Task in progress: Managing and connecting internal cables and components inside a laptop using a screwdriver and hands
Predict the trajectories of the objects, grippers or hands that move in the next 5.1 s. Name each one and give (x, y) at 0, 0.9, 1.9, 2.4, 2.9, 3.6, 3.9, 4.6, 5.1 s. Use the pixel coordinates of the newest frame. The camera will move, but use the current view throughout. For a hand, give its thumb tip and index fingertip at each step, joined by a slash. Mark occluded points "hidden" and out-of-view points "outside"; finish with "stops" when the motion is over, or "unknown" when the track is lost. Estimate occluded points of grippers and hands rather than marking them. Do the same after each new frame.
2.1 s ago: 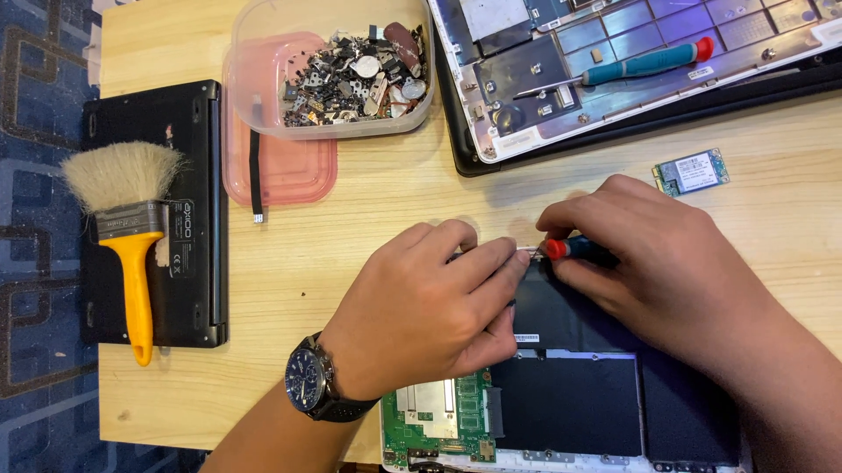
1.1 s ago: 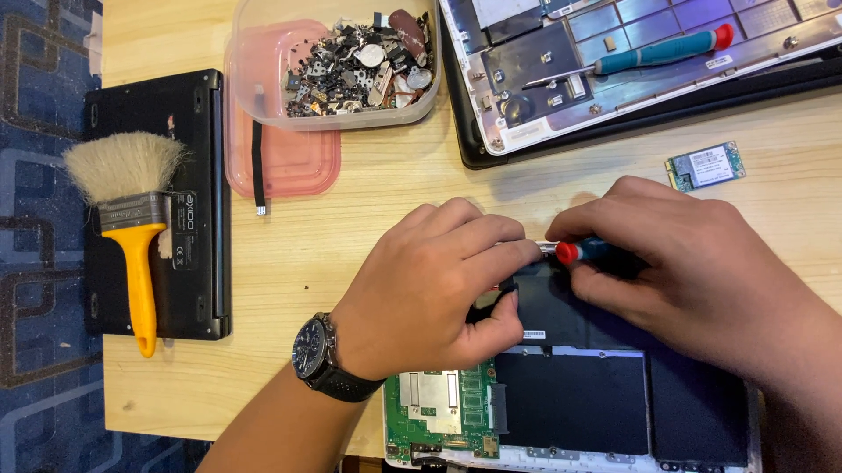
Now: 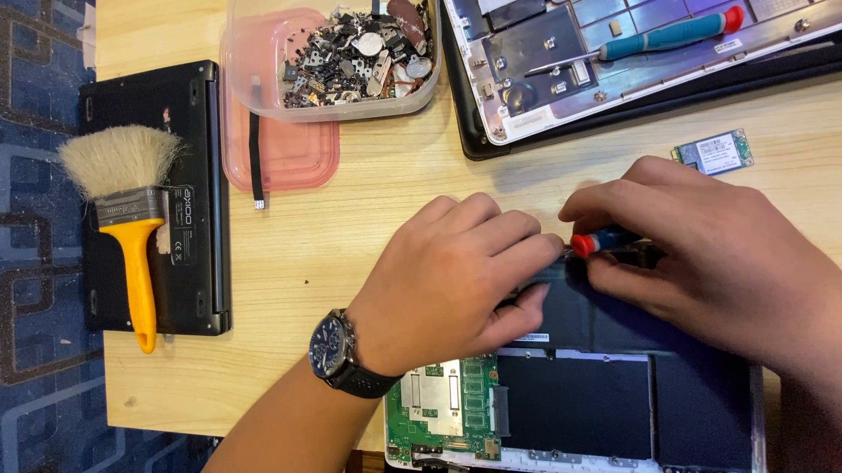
teal precision screwdriver with red cap: (618, 238) (642, 241) (640, 234) (636, 238) (632, 232) (648, 244) (657, 231) (663, 224) (662, 226)
left hand: (542, 288)/(544, 257) (545, 298)/(565, 256) (562, 310)/(571, 251) (567, 320)/(584, 253) (570, 309)/(578, 259) (583, 305)/(589, 248) (584, 302)/(589, 250) (591, 298)/(595, 246) (587, 298)/(594, 244)
right hand: (591, 270)/(572, 223) (616, 260)/(584, 231) (619, 260)/(590, 227) (614, 270)/(583, 226) (605, 261)/(585, 229) (620, 271)/(588, 212) (628, 263)/(600, 196) (627, 257)/(594, 205) (635, 261)/(590, 211)

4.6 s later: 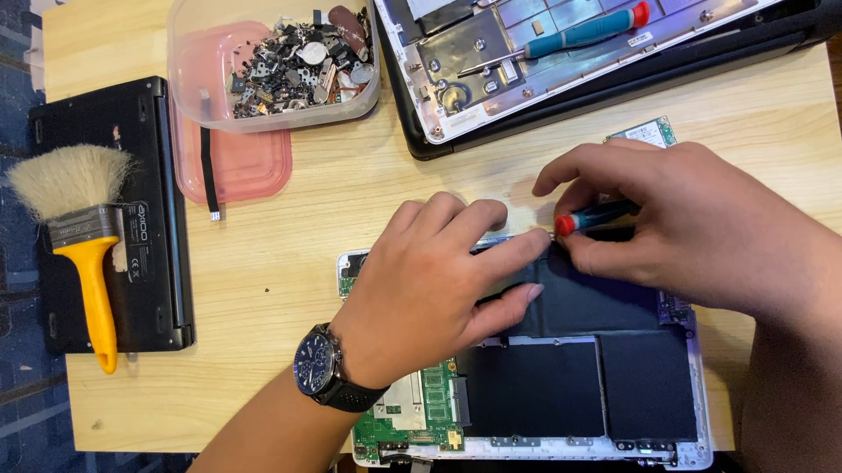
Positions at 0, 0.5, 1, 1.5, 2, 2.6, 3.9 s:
teal precision screwdriver with red cap: (605, 214) (606, 216) (613, 215) (639, 201) (645, 197) (626, 208) (635, 200)
left hand: (537, 290)/(539, 238) (534, 290)/(537, 236) (534, 288)/(540, 245) (536, 286)/(549, 242) (543, 289)/(549, 245) (542, 295)/(544, 241) (400, 251)/(409, 253)
right hand: (575, 248)/(541, 199) (583, 251)/(539, 205) (585, 250)/(550, 193) (597, 232)/(571, 188) (593, 228)/(567, 192) (581, 236)/(549, 207) (574, 228)/(566, 204)

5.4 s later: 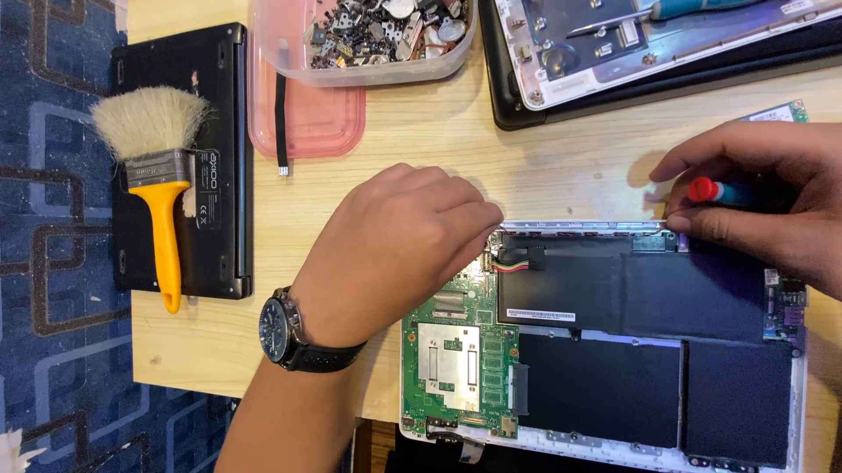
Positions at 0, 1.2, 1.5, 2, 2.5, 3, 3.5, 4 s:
teal precision screwdriver with red cap: (743, 196) (749, 193) (753, 190) (738, 195) (760, 193) (743, 197) (749, 202) (744, 207)
left hand: (487, 223)/(468, 234) (490, 218)/(473, 230) (486, 222)/(496, 219) (460, 230)/(490, 222) (469, 222)/(495, 214) (486, 219)/(501, 219) (490, 223)/(498, 223) (478, 228)/(487, 236)
right hand: (669, 229)/(658, 176) (673, 216)/(656, 173) (677, 220)/(660, 179) (663, 223)/(657, 181) (686, 215)/(667, 183) (661, 223)/(657, 184) stops

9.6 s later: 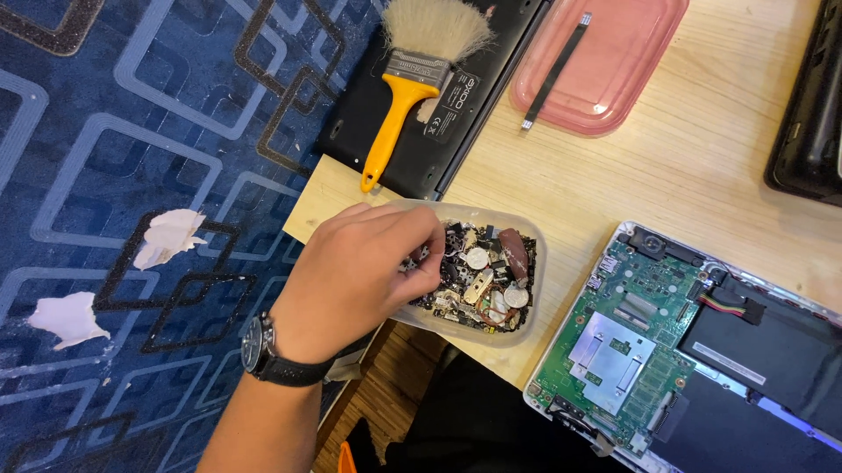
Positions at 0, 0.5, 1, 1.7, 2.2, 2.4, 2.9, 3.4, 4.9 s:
teal precision screwdriver with red cap: hidden hidden outside outside outside outside (836, 317) (835, 299) hidden
left hand: (435, 258)/(425, 257) (587, 443)/(571, 426) (737, 330)/(754, 331) (698, 274)/(743, 264) (706, 286)/(716, 259) (704, 284)/(708, 260) (702, 278)/(709, 256) (707, 280)/(711, 256) (712, 285)/(701, 254)

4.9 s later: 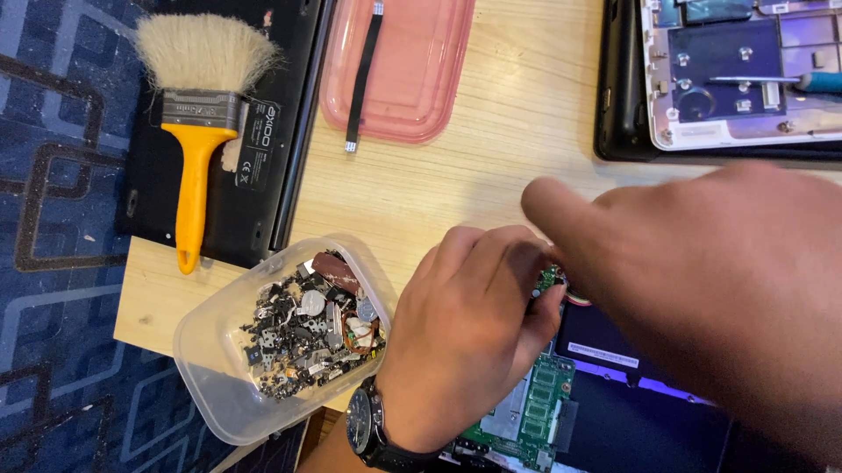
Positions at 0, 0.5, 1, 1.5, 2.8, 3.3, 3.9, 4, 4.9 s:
teal precision screwdriver with red cap: hidden hidden (818, 302) hidden outside outside outside outside outside
left hand: (561, 288)/(543, 257) (557, 293)/(540, 263) (574, 396)/(561, 325) outside/(500, 447) outside/(496, 433) outside/(500, 442) outside/(503, 443) outside/(502, 444) outside/(502, 442)
right hand: (586, 262)/(597, 251) (627, 290)/(586, 281) (743, 326)/(756, 279) unknown

